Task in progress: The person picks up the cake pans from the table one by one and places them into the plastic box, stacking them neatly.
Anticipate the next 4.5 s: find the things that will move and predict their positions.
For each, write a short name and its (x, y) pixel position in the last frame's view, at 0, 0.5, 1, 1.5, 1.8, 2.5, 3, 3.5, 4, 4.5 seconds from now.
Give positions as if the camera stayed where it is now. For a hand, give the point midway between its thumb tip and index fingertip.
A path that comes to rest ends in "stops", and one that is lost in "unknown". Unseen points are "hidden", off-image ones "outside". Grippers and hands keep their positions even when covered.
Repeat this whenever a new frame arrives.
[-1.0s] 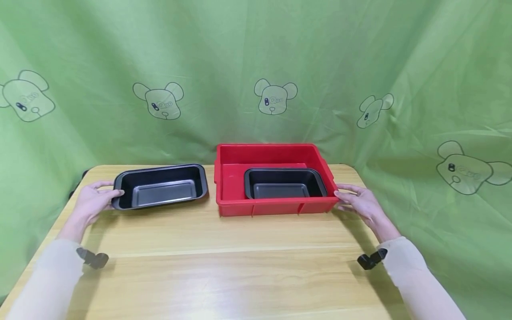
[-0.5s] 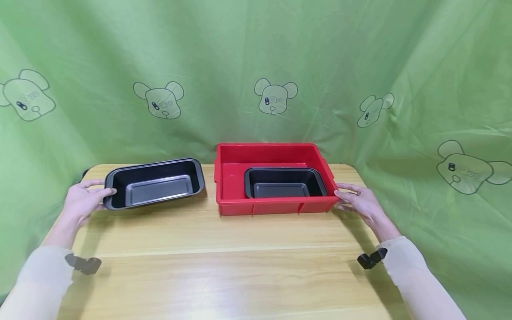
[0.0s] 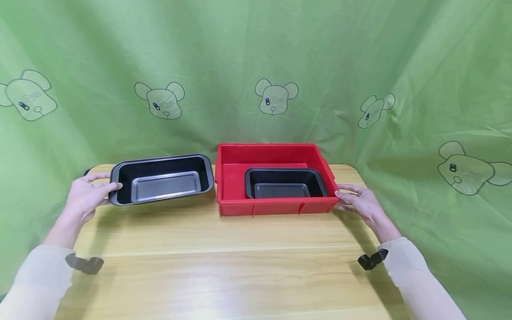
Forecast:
black rectangular cake pan: (162, 180) (174, 174) (191, 170) (211, 169) (221, 169) (241, 165) (254, 166) (271, 169) (282, 174) (285, 177)
left hand: (136, 181) (147, 174) (163, 169) (182, 168) (192, 167) (212, 163) (227, 161) (244, 162) (255, 166) (259, 169)

